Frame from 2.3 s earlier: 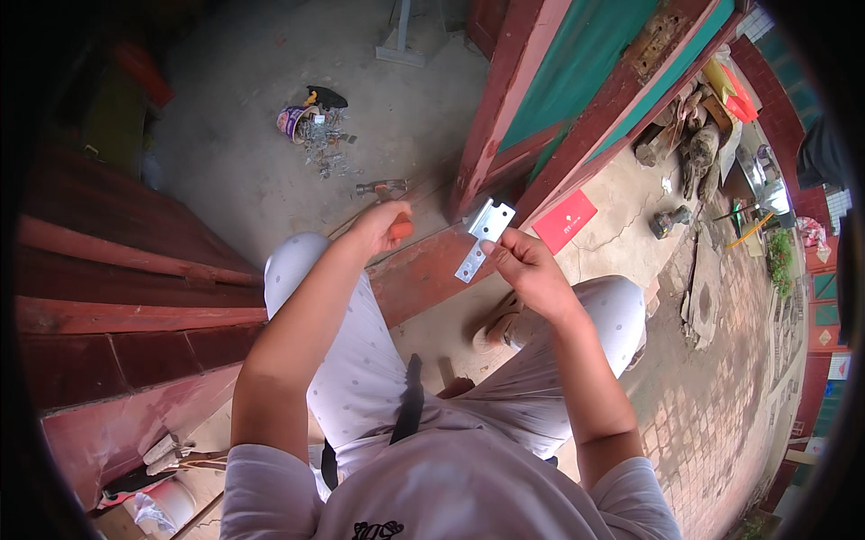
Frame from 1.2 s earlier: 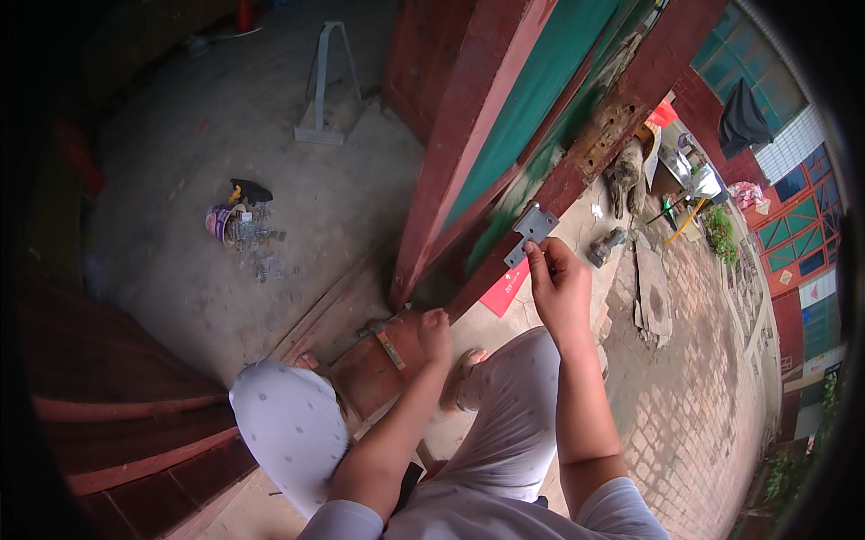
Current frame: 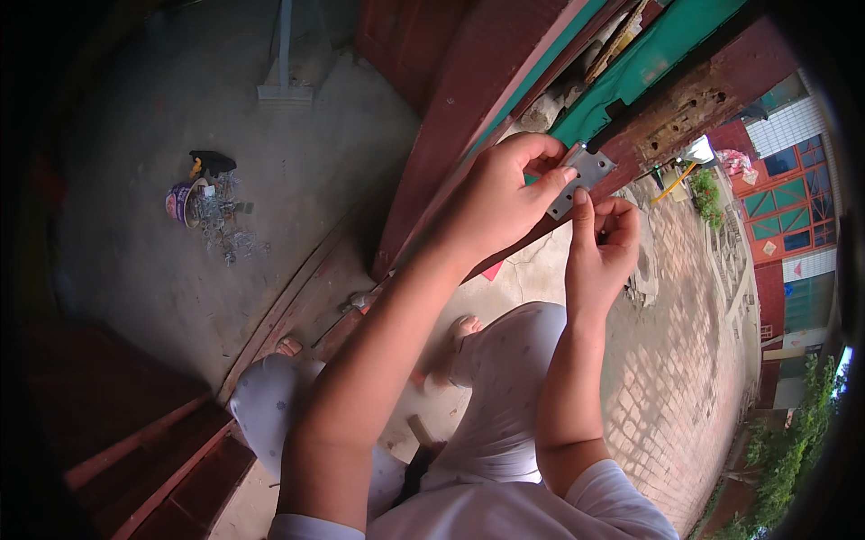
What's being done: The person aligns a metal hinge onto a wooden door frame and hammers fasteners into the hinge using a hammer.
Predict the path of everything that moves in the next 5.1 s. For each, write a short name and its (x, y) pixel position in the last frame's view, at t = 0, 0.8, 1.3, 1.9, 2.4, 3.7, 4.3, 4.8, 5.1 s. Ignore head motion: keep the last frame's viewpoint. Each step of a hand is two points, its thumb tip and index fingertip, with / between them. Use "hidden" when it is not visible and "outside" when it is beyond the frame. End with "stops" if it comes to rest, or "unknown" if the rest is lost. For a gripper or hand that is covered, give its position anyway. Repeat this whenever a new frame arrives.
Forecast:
red wooden door with green screen: (649, 138) (631, 144) (636, 141) (635, 146) (636, 147) (633, 144) (629, 144) stops

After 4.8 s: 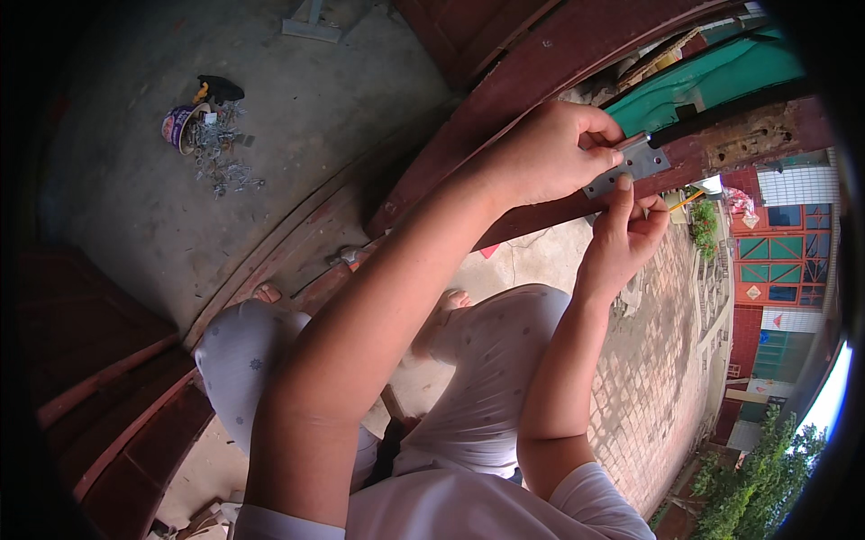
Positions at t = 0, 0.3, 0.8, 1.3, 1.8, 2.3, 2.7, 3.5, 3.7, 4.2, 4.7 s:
small metal nail: hidden hidden hidden hidden hidden hidden hidden hidden (614, 233) (678, 224) (654, 170)
left hand: (618, 158)/(614, 148) (615, 157)/(612, 145) (615, 157)/(612, 139) (617, 156)/(613, 141) (621, 157)/(615, 142) (618, 156)/(613, 143) (630, 176)/(621, 153) stops
right hand: (622, 177)/(634, 195) (622, 176)/(635, 193) (624, 179)/(635, 193) (623, 176)/(636, 192) (623, 177)/(635, 193) (622, 177)/(634, 193) (620, 178)/(631, 188) (632, 243)/(636, 228) (619, 255)/(614, 233) (672, 250)/(678, 239) (637, 186)/(654, 178)

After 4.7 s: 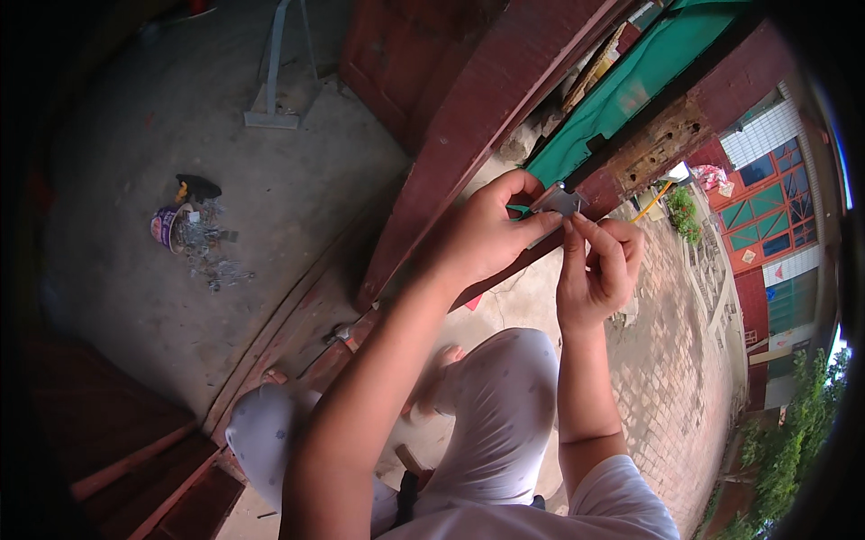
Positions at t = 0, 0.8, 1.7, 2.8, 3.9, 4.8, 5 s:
claw hammer with wooden and orange handle: (354, 347) (354, 347) (354, 347) (354, 347) (354, 347) (412, 401) (464, 419)
left hand: (556, 215)/(546, 207) (554, 220)/(544, 195) (541, 223)/(553, 207) (560, 221)/(571, 195) (563, 198)/(573, 187) (554, 210)/(565, 199) (553, 206)/(561, 196)
right hand: (567, 226)/(577, 217) (564, 219)/(576, 214) (558, 229)/(573, 217) (564, 226)/(576, 213) (409, 366)/(407, 364) (370, 391)/(375, 392) (439, 426)/(442, 428)

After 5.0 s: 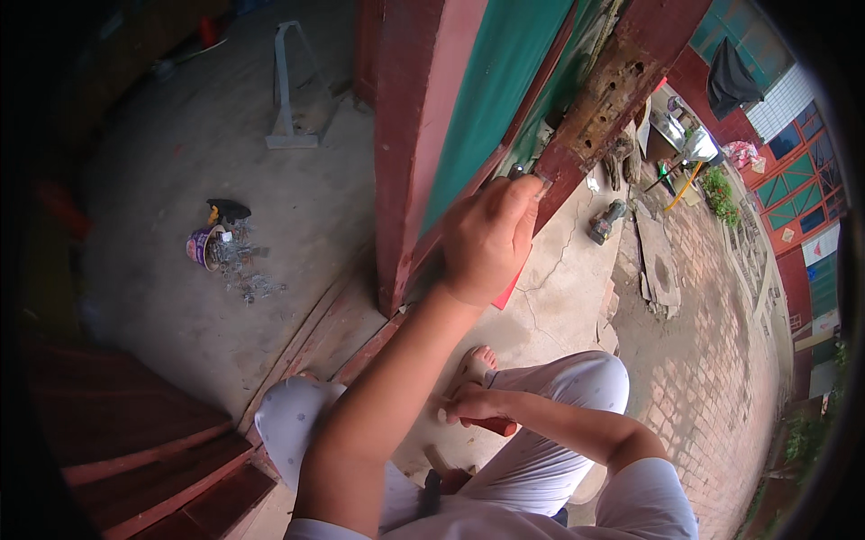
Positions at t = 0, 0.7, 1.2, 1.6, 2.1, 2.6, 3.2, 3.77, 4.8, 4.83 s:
claw hammer with wooden and orange handle: (473, 416) (610, 366) (614, 354) (558, 356) (560, 335) (549, 329) (557, 316) (555, 330) (537, 326) (537, 327)
left hand: (528, 193)/(532, 180) (530, 193)/(533, 186) (529, 194)/(536, 184) (531, 206)/(535, 190) (529, 208)/(537, 185) (531, 207)/(537, 184) (532, 210)/(538, 187) (535, 196)/(531, 186) (537, 230)/(537, 206) (535, 228)/(537, 204)
right hand: (456, 425)/(460, 428) (600, 404)/(566, 408) (581, 377)/(589, 349) (564, 372)/(579, 343) (560, 360)/(573, 334) (557, 354)/(574, 330) (554, 361)/(570, 337) (559, 362)/(575, 340) (555, 354)/(569, 328) (556, 351)/(570, 326)

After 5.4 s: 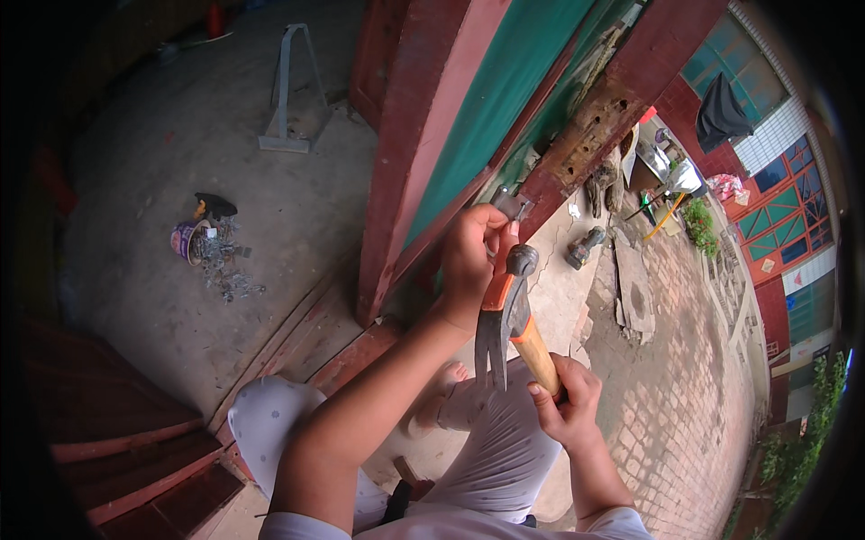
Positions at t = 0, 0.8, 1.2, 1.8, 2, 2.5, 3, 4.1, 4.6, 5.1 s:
claw hammer with wooden and orange handle: (528, 343) (535, 356) (546, 354) (532, 327) (532, 317) (531, 316) (537, 306) (585, 280) (549, 243) (548, 242)
small metal nail: hidden hidden hidden hidden hidden hidden hidden hidden (503, 228) (520, 213)
left hand: (514, 229)/(493, 214) (511, 217)/(481, 204) (519, 217)/(506, 212) (516, 237)/(510, 231) (518, 238)/(509, 226) (518, 235)/(507, 226) (518, 224)/(507, 216) (503, 220)/(477, 183) (503, 223)/(500, 211) (513, 214)/(516, 204)
right hand: (529, 382)/(543, 360) (525, 388)/(541, 366) (529, 385)/(545, 364) (529, 367)/(547, 344) (532, 366)/(549, 340) (532, 367)/(549, 336) (542, 357)/(558, 324) (529, 274)/(544, 278) (500, 237)/(521, 246) (498, 239)/(521, 247)

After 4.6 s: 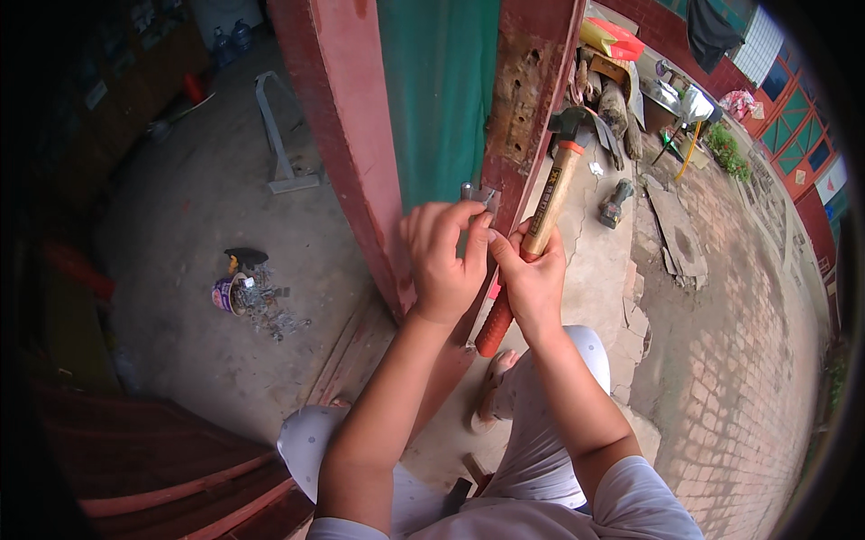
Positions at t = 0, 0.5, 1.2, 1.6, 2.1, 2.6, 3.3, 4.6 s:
claw hammer with wooden and orange handle: (545, 220) (543, 220) (545, 219) (545, 219) (547, 217) (578, 299) (539, 301) (533, 322)
small metal nail: (487, 220) (494, 202) (491, 201) (491, 204) (496, 199) stops
left hand: (487, 215)/(478, 205) (490, 205)/(486, 195) (487, 209)/(483, 197) (483, 206)/(484, 194) stops
right hand: (491, 228)/(517, 231) (490, 230)/(518, 232) (491, 229)/(518, 231) (491, 230)/(517, 230) (495, 225)/(521, 226) (567, 348)/(584, 325) (560, 348)/(579, 322) (557, 346)/(575, 323)

